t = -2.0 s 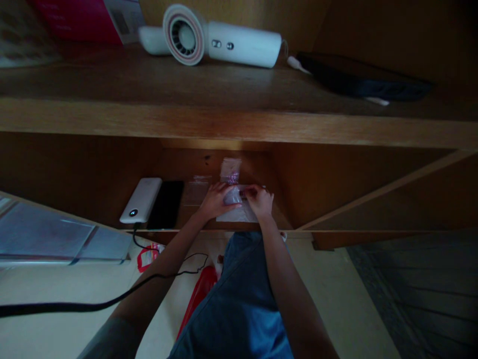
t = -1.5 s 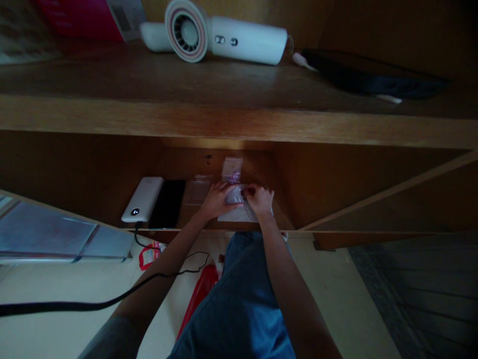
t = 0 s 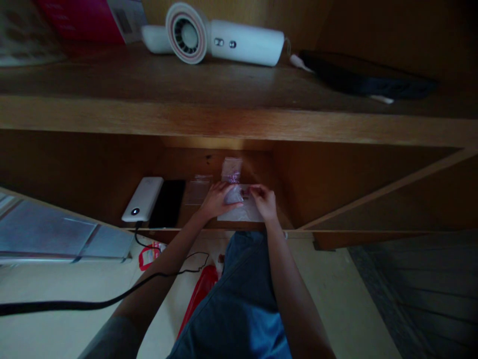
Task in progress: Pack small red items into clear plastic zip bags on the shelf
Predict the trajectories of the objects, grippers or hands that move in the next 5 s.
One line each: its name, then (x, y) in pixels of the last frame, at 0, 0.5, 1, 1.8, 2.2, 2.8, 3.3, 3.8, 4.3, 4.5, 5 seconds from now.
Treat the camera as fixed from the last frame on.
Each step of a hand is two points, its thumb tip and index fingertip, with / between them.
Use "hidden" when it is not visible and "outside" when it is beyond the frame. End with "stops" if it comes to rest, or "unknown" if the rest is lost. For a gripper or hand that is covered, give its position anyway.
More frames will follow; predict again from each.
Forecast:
right hand: (251, 189)/(248, 188) (247, 191)/(245, 192) (247, 191)/(244, 192) (247, 189)/(245, 190) (246, 191)/(244, 191) (247, 194)/(244, 194) (246, 193)/(246, 194) (246, 193)/(249, 195) (246, 192)/(247, 193) (247, 191)/(249, 192) (258, 190)/(258, 189)

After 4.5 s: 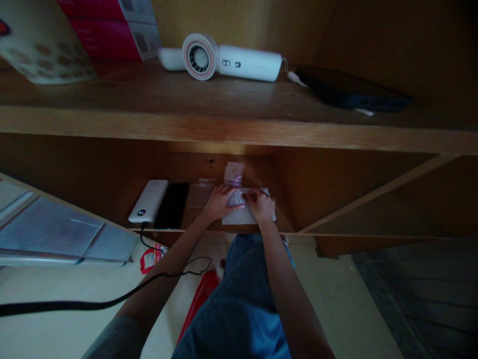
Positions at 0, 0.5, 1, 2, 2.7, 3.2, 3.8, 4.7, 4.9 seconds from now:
right hand: (249, 195)/(250, 196) (260, 194)/(259, 193) (257, 192)/(255, 191) (244, 196)/(242, 198) (253, 197)/(250, 196) (252, 201)/(251, 199) (251, 201)/(250, 199) (251, 199)/(250, 198) (248, 196)/(247, 198)

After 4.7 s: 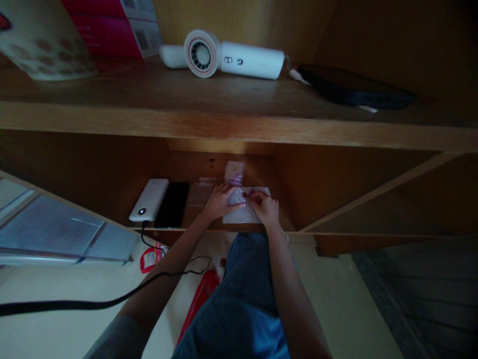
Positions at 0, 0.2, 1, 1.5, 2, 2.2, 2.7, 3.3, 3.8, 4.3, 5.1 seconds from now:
left hand: (244, 205)/(240, 190) (244, 206)/(240, 190) (240, 203)/(238, 180) (239, 202)/(238, 182) (239, 204)/(239, 184) (239, 204)/(239, 184) (238, 203)/(239, 185) (239, 210)/(244, 191) (239, 211)/(245, 192) (238, 204)/(240, 187) (237, 202)/(238, 186)
right hand: (252, 198)/(250, 197) (248, 195)/(247, 197) (254, 190)/(252, 190) (256, 193)/(256, 187) (255, 191)/(258, 183) (253, 192)/(251, 193) (253, 191)/(251, 190) (254, 192)/(252, 194) stops

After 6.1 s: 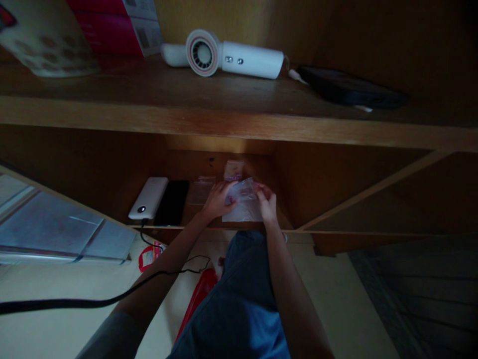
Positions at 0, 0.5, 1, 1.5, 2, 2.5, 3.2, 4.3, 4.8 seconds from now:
clear plastic zip bag: (240, 190) (232, 173) stops
clear plastic zip bag: (200, 191) (200, 191) (200, 191) (200, 191) (204, 194) (213, 197) (236, 201) stops
left hand: (237, 200)/(237, 184) (236, 162)/(231, 167) (234, 173)/(232, 168) (219, 175)/(216, 172) (207, 190)/(206, 187) (214, 189)/(219, 189) (229, 201)/(235, 201) (241, 210)/(240, 187) (241, 213)/(244, 187)
right hand: (256, 188)/(253, 185) (256, 186)/(254, 186) (253, 186)/(251, 184) (255, 187)/(253, 186) (256, 188)/(253, 189) (254, 189)/(252, 189) (240, 197)/(240, 196) (241, 200)/(237, 197) (237, 201)/(236, 197)

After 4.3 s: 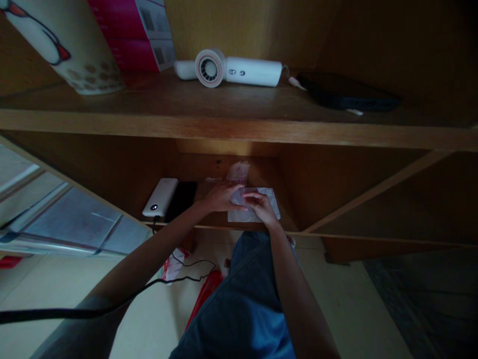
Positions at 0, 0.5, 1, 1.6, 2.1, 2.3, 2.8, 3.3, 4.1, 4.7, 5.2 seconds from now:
right hand: (246, 201)/(242, 198) (242, 201)/(241, 198) (246, 198)/(245, 198) (262, 193)/(261, 193) (260, 193)/(259, 194) (258, 194)/(255, 193) (258, 196)/(256, 194) (257, 197)/(257, 198) (253, 197)/(251, 196) (259, 195)/(260, 196) (258, 194)/(259, 196)

